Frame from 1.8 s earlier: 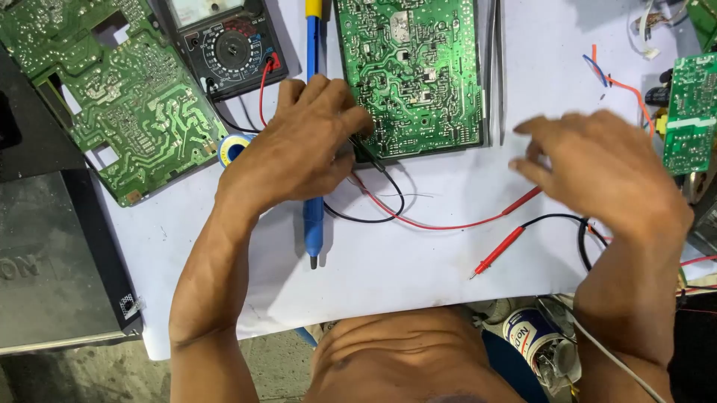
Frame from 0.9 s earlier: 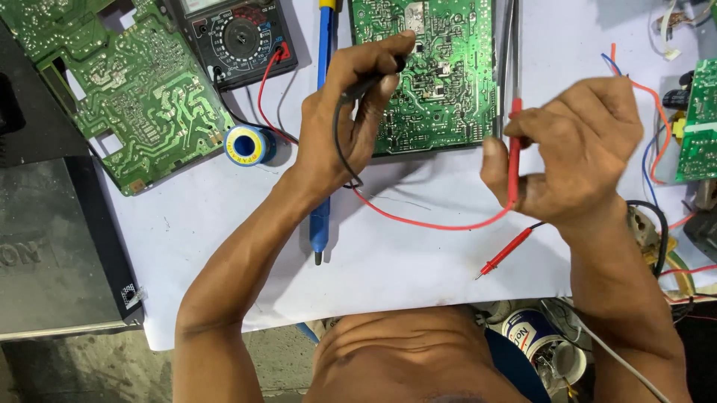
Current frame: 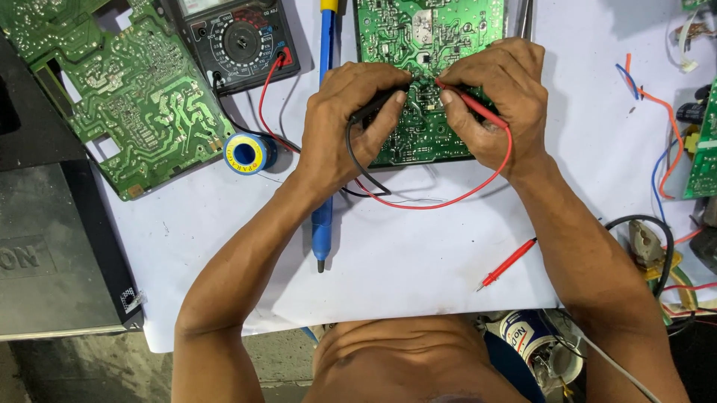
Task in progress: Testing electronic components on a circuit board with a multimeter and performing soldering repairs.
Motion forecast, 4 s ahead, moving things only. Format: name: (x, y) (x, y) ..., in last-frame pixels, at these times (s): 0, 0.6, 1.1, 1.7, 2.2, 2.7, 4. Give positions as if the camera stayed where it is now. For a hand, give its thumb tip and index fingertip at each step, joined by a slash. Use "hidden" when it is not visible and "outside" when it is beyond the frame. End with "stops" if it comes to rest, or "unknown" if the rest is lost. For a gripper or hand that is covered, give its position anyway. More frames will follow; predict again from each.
red multimeter probe with red lead: (473, 104) (477, 106) (472, 101) (479, 94) (479, 93) (490, 98) (491, 98)
black multimeter probe: (374, 103) (371, 103) (372, 103) (377, 102) (378, 104) (385, 107) (391, 110)
left hand: (402, 95)/(409, 79) (399, 96)/(409, 84) (398, 93)/(407, 83) (400, 92)/(407, 79) (405, 95)/(415, 83) (413, 101)/(422, 88) (418, 100)/(426, 88)
right hand: (443, 83)/(446, 82) (442, 86)/(441, 86) (434, 86)/(436, 81) (446, 76)/(453, 71) (446, 75)/(452, 70) (464, 82)/(466, 81) (466, 79)/(466, 79)

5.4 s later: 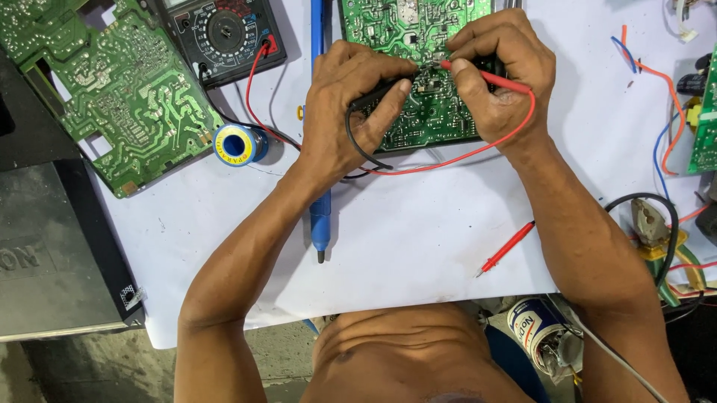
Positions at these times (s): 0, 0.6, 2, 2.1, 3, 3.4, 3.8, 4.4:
left hand: (406, 84)/(414, 74) (405, 82)/(412, 68) (405, 81)/(414, 70) (400, 81)/(407, 74) (399, 83)/(409, 78) (393, 86)/(401, 84) (395, 82)/(400, 81) (397, 81)/(407, 77)
right hand: (461, 61)/(461, 59) (467, 63)/(465, 62) (470, 62)/(468, 63) (462, 64)/(466, 65) (455, 66)/(454, 72) (451, 73)/(449, 78) (444, 68)/(447, 74) (447, 61)/(452, 63)

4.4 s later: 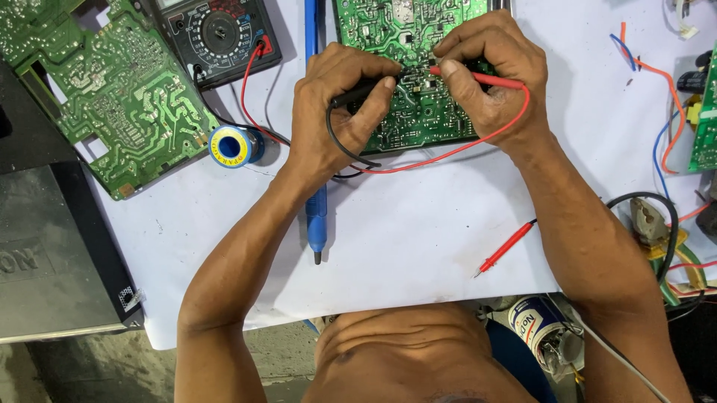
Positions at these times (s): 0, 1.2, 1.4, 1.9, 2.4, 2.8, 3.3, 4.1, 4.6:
red multimeter probe with red lead: (479, 78) (465, 82) (465, 83) (458, 84) (463, 90) (460, 89) (472, 91) (483, 87) (488, 86)
black multimeter probe: (358, 93) (351, 96) (351, 95) (350, 96) (343, 95) (346, 96) (355, 97) (352, 97) (365, 102)
left hand: (391, 80)/(401, 76) (379, 87)/(386, 89) (378, 85)/(387, 86) (378, 84)/(384, 86) (374, 83)/(379, 84) (377, 88)/(383, 89) (386, 89)/(394, 90) (386, 89)/(394, 91) (400, 95)/(407, 98)
right hand: (442, 60)/(447, 62) (429, 68)/(432, 71) (429, 70)/(432, 72) (421, 76)/(427, 66) (427, 80)/(432, 73) (423, 81)/(427, 75) (435, 80)/(439, 82) (448, 81)/(451, 82) (449, 78)/(453, 81)

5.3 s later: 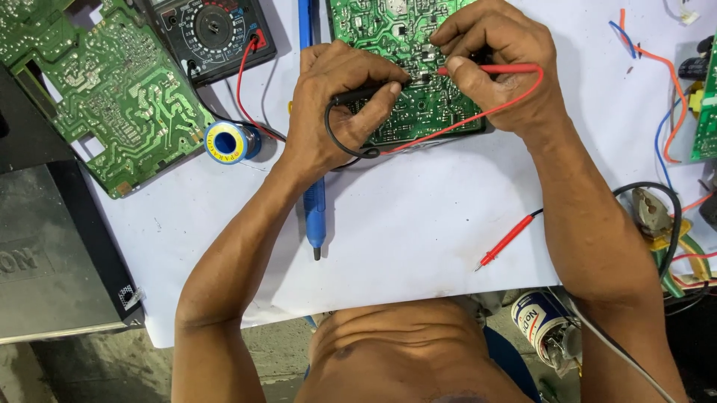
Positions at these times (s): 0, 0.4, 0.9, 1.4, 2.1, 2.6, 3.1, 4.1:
red multimeter probe with red lead: (490, 69) (482, 81) (467, 74) (486, 71) (456, 161) stops
black multimeter probe: (361, 94) (339, 86) (339, 86) (349, 94) (361, 99) (365, 97) (362, 103) (368, 104)
left hand: (398, 85)/(407, 86) (380, 82)/(386, 87) (376, 85)/(380, 86) (387, 91)/(397, 82) (398, 87)/(409, 71) (401, 86)/(412, 70) (399, 95)/(411, 84) (402, 94)/(412, 84)
right hand: (453, 61)/(456, 65) (439, 75)/(451, 67) (430, 71)/(439, 69) (448, 63)/(455, 61) unknown

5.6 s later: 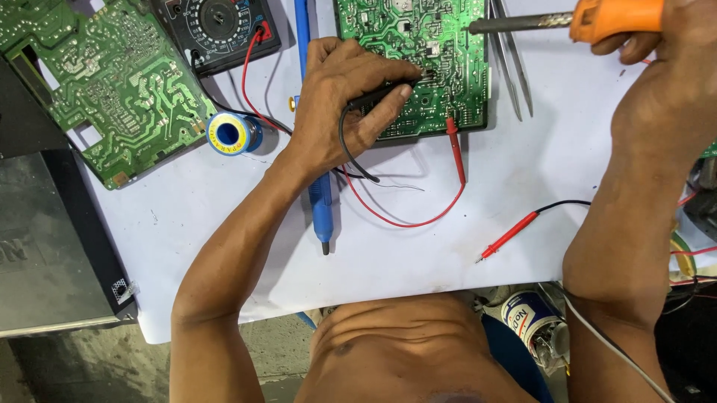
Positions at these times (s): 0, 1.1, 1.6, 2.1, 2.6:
black multimeter probe: (374, 96) (371, 94) (389, 59) (420, 46) (422, 47)
orange soldering iron: (611, 17) (568, 38) (603, 44) (649, 77) (630, 73)
rectangular green circuit board: (412, 53) (412, 53) (438, 52) (474, 51) (474, 51)
left hand: (409, 88)/(420, 75) (405, 82)/(416, 71) (419, 44)/(431, 29) (457, 44)/(469, 33) (464, 42)/(472, 30)
right hand: outside/(650, 22) (603, 12)/(606, 30) (652, 16)/(654, 24) (713, 57)/(691, 70) (669, 51)/(658, 55)

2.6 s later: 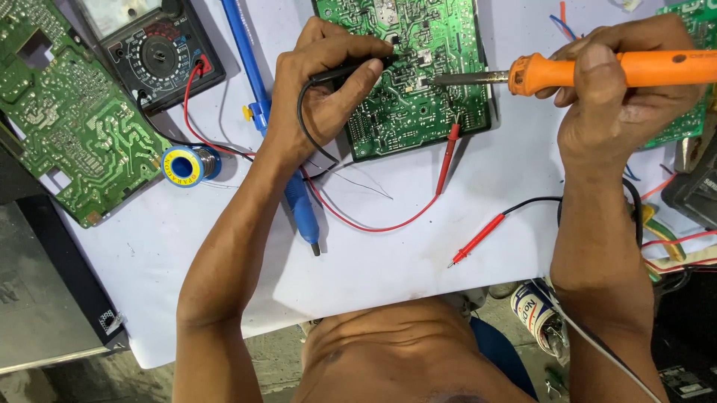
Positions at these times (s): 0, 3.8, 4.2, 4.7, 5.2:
red multimeter probe with red lead: (447, 159) (447, 159) (459, 159) (504, 94) (507, 92)
black multimeter probe: (341, 72) (352, 73) (354, 75) (390, 106) (389, 106)
left hand: (379, 63)/(390, 49) (390, 64)/(400, 45) (394, 71)/(404, 52) (422, 93)/(434, 80) (422, 98)/(433, 83)

